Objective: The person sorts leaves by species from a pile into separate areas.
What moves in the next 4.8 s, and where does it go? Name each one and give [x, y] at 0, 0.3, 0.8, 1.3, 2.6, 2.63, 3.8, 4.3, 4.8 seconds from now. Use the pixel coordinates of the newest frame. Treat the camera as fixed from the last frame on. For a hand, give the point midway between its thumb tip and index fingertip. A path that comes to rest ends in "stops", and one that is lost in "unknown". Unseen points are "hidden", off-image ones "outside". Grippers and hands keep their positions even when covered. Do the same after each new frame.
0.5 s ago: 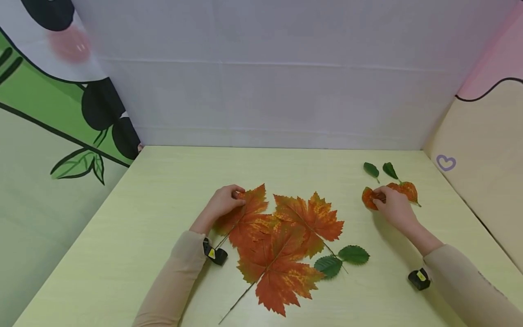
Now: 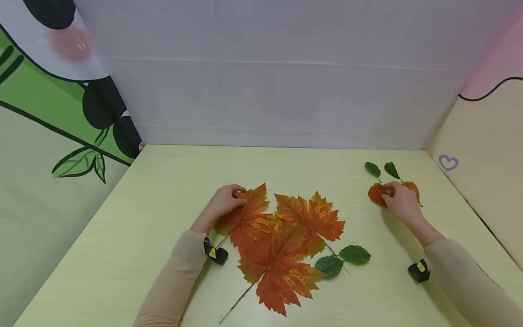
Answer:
small green leaf: [355, 254] [355, 254] [355, 254] [355, 254] [357, 234] [358, 233] [365, 203] [363, 188] [361, 177]
right hand: [374, 191] [378, 189] [363, 204] [345, 244] [351, 235] [351, 234] [353, 199] [353, 185] [355, 176]

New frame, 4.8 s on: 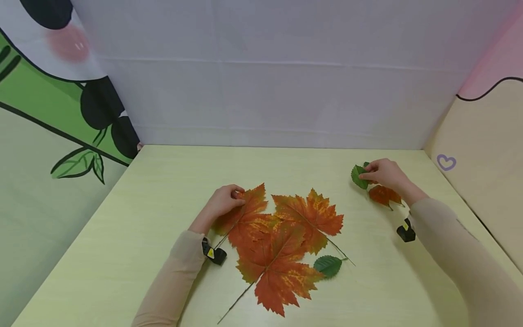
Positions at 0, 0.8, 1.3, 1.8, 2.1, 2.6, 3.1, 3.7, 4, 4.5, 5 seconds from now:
small green leaf: [328, 266] [328, 266] [328, 266] [328, 266] [328, 266] [328, 266] [328, 266] [328, 266] [327, 267] [325, 260] [329, 240]
right hand: [354, 176] [350, 171] [354, 168] [356, 167] [355, 170] [343, 190] [326, 220] [318, 260] [320, 263] [320, 263] [319, 241]

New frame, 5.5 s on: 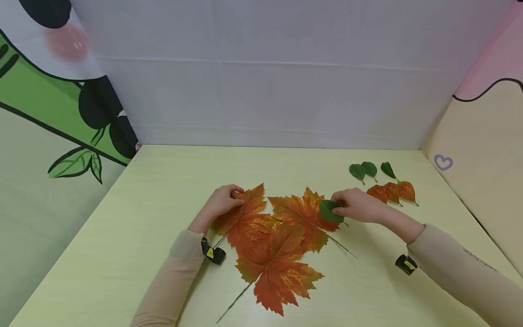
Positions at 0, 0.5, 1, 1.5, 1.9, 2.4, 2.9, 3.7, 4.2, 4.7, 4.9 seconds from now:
small green leaf: [331, 212] [337, 190] [341, 177] [342, 169] stops
left hand: [238, 196] [237, 196] [237, 196] [237, 196] [237, 196] [237, 196] [237, 196] [237, 196] [236, 194] [228, 188] [225, 187]
right hand: [326, 213] [332, 191] [337, 178] [341, 174] [339, 174] [329, 178] [300, 195] [287, 203] [290, 197] [295, 193] [296, 189]

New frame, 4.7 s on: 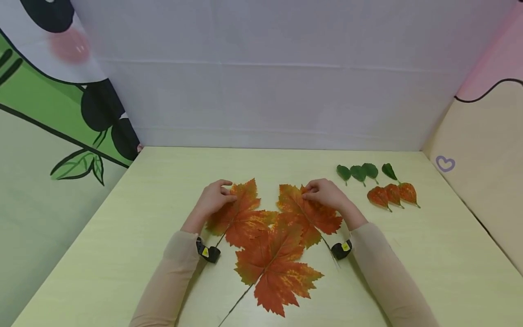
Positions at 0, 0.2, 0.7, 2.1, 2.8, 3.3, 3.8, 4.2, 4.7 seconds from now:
large orange maple leaf: [239, 213] [238, 211] [226, 201] [181, 176] [178, 179] [178, 178] [173, 176] stops
left hand: [228, 189] [225, 189] [212, 185] [161, 162] [153, 164] [163, 162] [197, 169] [223, 182] [255, 215]
right hand: [295, 194] [297, 190] [299, 188] [301, 187] stops

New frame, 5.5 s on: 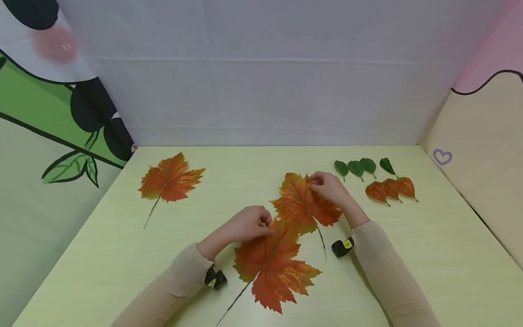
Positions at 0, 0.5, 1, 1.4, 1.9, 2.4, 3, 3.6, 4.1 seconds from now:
large orange maple leaf: [304, 202] [305, 202] [305, 203] [305, 203] [304, 204] [304, 204] [304, 205] [302, 191] [295, 175]
large orange maple leaf: [273, 262] [261, 243] [247, 214] [235, 199] [226, 185] [224, 178] [228, 180] stops
left hand: [265, 231] [252, 215] [235, 192] [223, 179] [212, 164] [210, 160] [212, 164] stops
right hand: [300, 183] [301, 183] [300, 183] [301, 184] [300, 184] [301, 185] [300, 185] [299, 171] [297, 159]

